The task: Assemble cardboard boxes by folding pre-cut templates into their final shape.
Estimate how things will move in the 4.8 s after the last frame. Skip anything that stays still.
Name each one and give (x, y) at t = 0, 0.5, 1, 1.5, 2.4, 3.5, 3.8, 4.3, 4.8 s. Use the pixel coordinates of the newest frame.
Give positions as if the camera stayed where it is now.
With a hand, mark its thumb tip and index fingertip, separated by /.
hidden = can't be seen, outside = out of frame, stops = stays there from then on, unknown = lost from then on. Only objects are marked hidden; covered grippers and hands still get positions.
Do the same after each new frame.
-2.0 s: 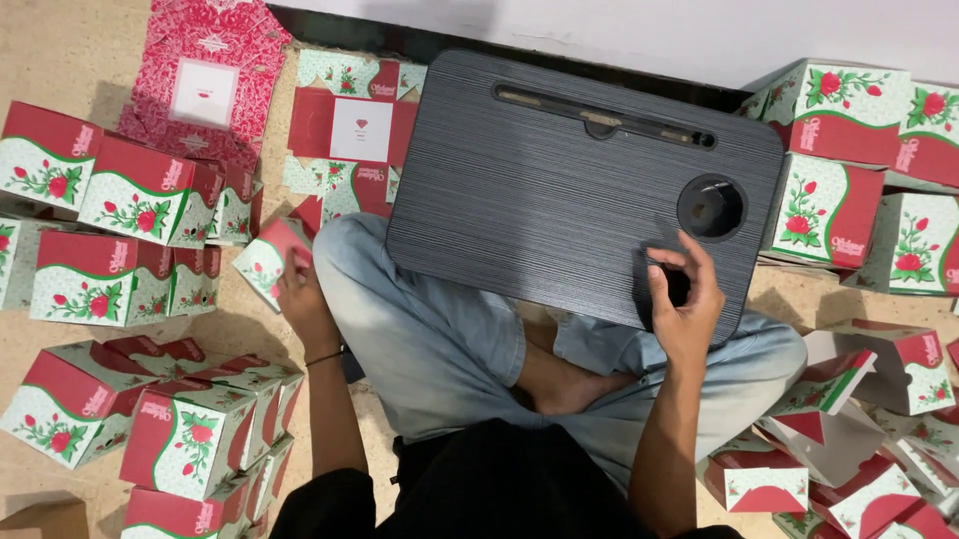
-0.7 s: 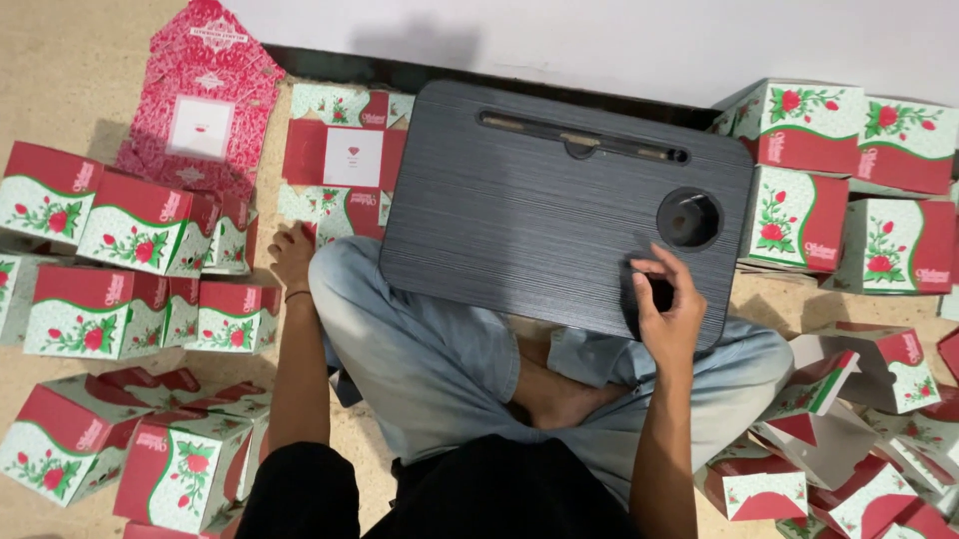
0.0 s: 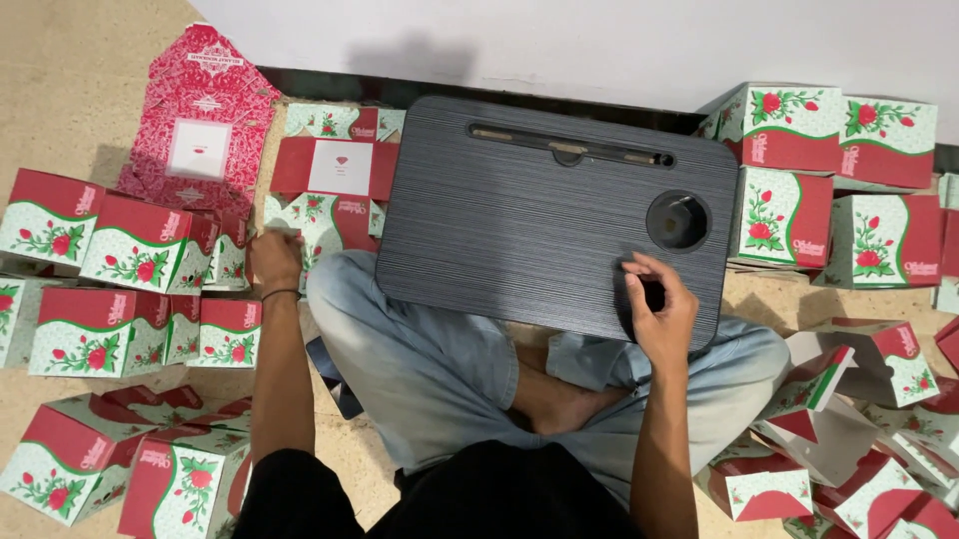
red and white rose-print box template: (339, 171) (292, 139) (555, 279) (532, 269) (509, 238) (518, 234) (513, 235) (543, 251) (542, 242)
left hand: (294, 242)/(290, 243) (312, 250)/(319, 261) (449, 285)/(464, 291) (494, 319)/(500, 313) (577, 295)/(536, 273) (538, 278)/(501, 228) (535, 274)/(504, 247) (499, 354)/(517, 303) (508, 280)/(480, 247)
right hand: (630, 274)/(634, 254) (631, 274)/(633, 257) (739, 301)/(703, 267) (583, 419)/(593, 337) (597, 290)/(636, 280) (612, 307)/(606, 302) (553, 288)/(593, 261) (626, 290)/(617, 288) (546, 290)/(575, 269)

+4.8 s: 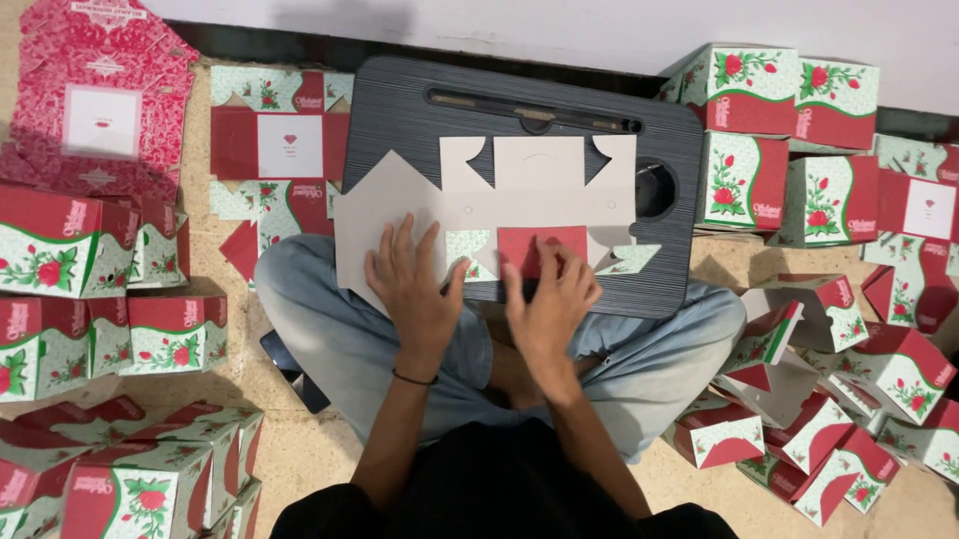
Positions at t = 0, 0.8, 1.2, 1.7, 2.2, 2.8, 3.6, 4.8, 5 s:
red and white rose-print box template: (502, 217) (548, 218) (549, 207) (546, 201) (548, 197) (550, 198) (475, 352) (590, 239) (592, 232)
left hand: (468, 260)/(437, 226) (459, 290)/(455, 282) (459, 262)/(390, 229) (450, 262)/(398, 232) (411, 247)/(413, 241) (429, 275)/(414, 237) (348, 412)/(375, 409) (482, 277)/(459, 283) (474, 264)/(444, 252)
right hand: (509, 268)/(538, 244) (552, 284)/(536, 280) (470, 271)/(508, 250) (503, 261)/(503, 258) (503, 259)/(503, 256) (506, 264)/(504, 257) (630, 340)/(653, 249) (557, 322)/(555, 334) (513, 282)/(532, 258)

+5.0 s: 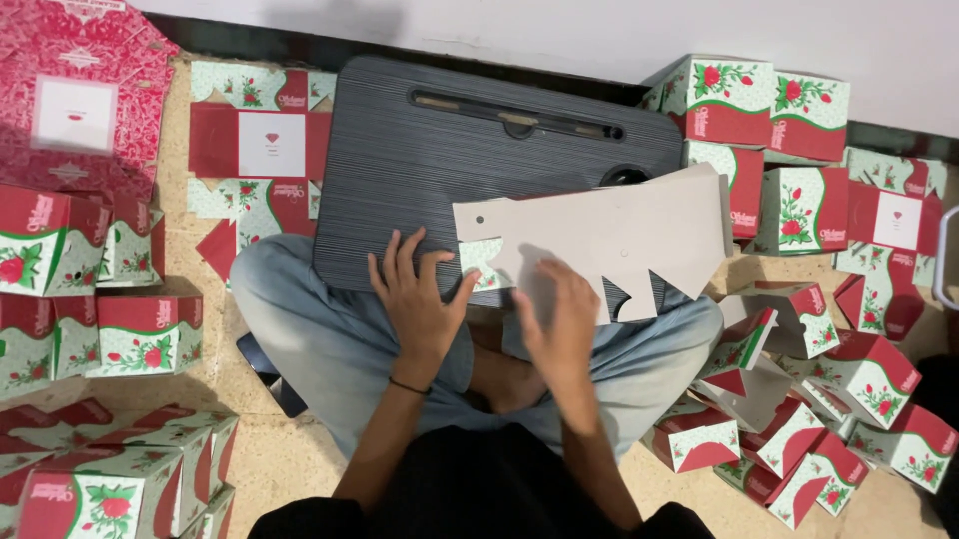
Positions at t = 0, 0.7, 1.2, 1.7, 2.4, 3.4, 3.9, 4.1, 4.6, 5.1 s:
red and white rose-print box template: (596, 244) (582, 243) (580, 262) (573, 250) (523, 239) (485, 238) (478, 234) (478, 234) (481, 218) (478, 220)
left hand: (477, 273)/(448, 261) (460, 259)/(454, 253) (459, 301)/(484, 298) (498, 282)/(475, 269) (448, 265)/(424, 246) (483, 269)/(452, 262) (467, 273)/(458, 267) (469, 277)/(475, 271) (518, 292)/(532, 269) (532, 300)/(530, 267)
right hand: (517, 293)/(536, 268) (519, 303)/(534, 261) (545, 310)/(527, 299) (512, 279)/(570, 237) (552, 335)/(568, 281) (503, 282)/(532, 269) (525, 340)/(533, 295) (553, 308)/(548, 301) (545, 274)/(579, 240) (571, 282)/(632, 257)

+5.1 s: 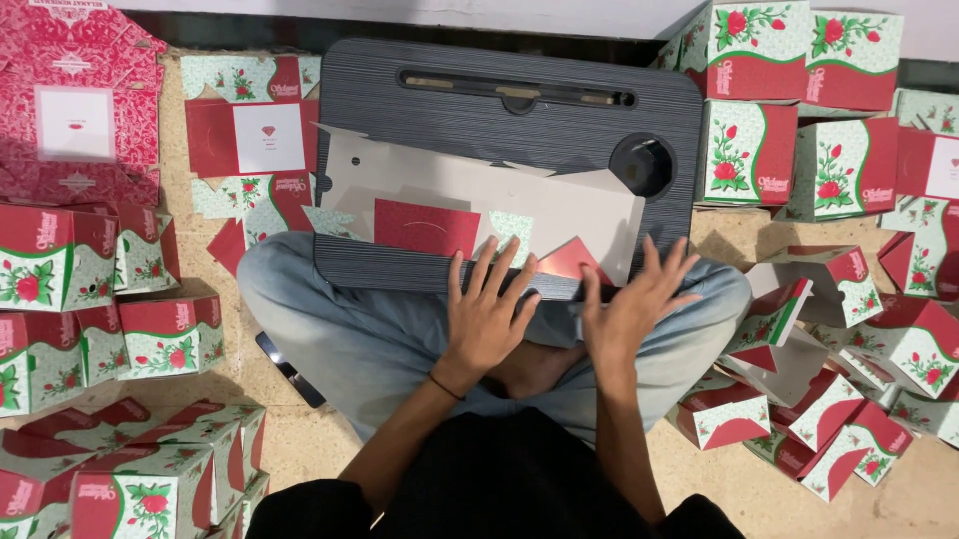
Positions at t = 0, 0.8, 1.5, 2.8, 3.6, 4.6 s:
red and white rose-print box template: (479, 210) (492, 230) (385, 341) (481, 245) (481, 243) (492, 142)
left hand: (541, 292)/(537, 258) (499, 312)/(500, 313) (313, 327)/(307, 315) (533, 261)/(525, 263) (533, 273)/(531, 280) (555, 163)/(547, 173)
right hand: (584, 268)/(650, 238) (692, 325)/(700, 294) (535, 343)/(553, 287) (599, 286)/(613, 282) (584, 284)/(582, 287) (578, 169)/(582, 171)

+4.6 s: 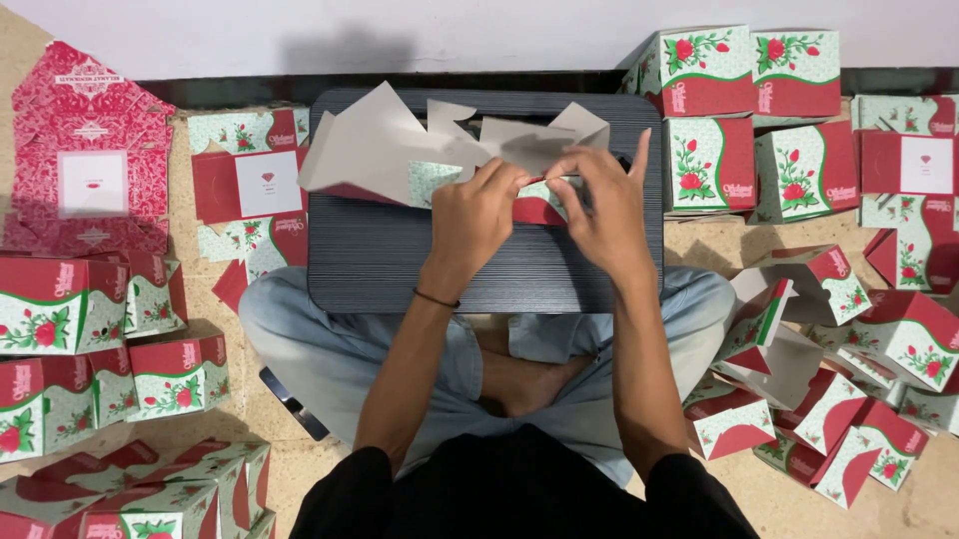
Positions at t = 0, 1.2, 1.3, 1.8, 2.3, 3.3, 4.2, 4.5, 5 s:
red and white rose-print box template: (468, 162) (464, 240) (467, 241) (501, 225) (468, 237) (529, 237) (541, 230) (544, 229) (536, 227)
left hand: (524, 175)/(519, 186) (487, 291)/(481, 282) (486, 293)/(489, 284) (516, 330)/(511, 277) (444, 315)/(441, 284) (461, 304)/(470, 300) (508, 285)/(522, 280) (507, 287)/(530, 277) (514, 289)/(524, 283)
right hand: (548, 180)/(552, 182) (536, 282)/(533, 284) (535, 283)/(530, 285) (508, 314)/(506, 291) (565, 342)/(544, 336) (546, 313)/(549, 283) (543, 287)/(529, 286) (541, 288)/(530, 289) (544, 288)/(545, 281)

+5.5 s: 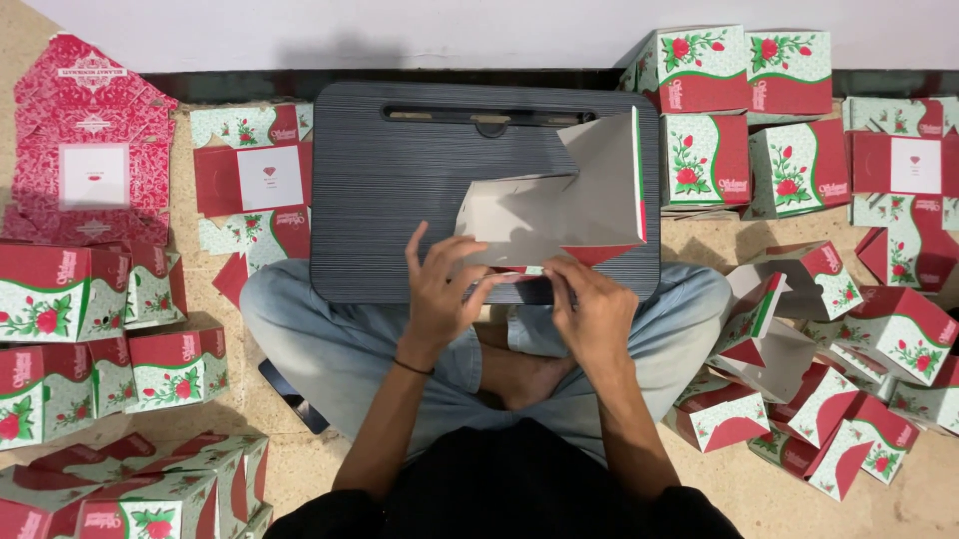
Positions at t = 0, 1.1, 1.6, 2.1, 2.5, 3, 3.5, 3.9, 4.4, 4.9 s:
red and white rose-print box template: (551, 213) (547, 172) (544, 169) (555, 200) (552, 209) (553, 212) (543, 219) (533, 222) (535, 220) (527, 242)
left hand: (507, 275)/(486, 278) (520, 309)/(528, 290) (450, 90)/(476, 49) (513, 201)/(529, 148) (504, 214)/(526, 168) (510, 234)/(530, 193) (491, 257)/(513, 226) (494, 269)/(509, 248) (499, 271)/(514, 261) (534, 329)/(469, 230)
right hand: (550, 267)/(545, 265) (615, 217)/(581, 224) (674, 158)/(654, 106) (624, 207)/(603, 166) (603, 216)/(604, 175) (593, 216)/(602, 188) (582, 247)/(581, 217) (576, 291)/(568, 229) (567, 274)/(560, 255) (565, 277)/(598, 219)

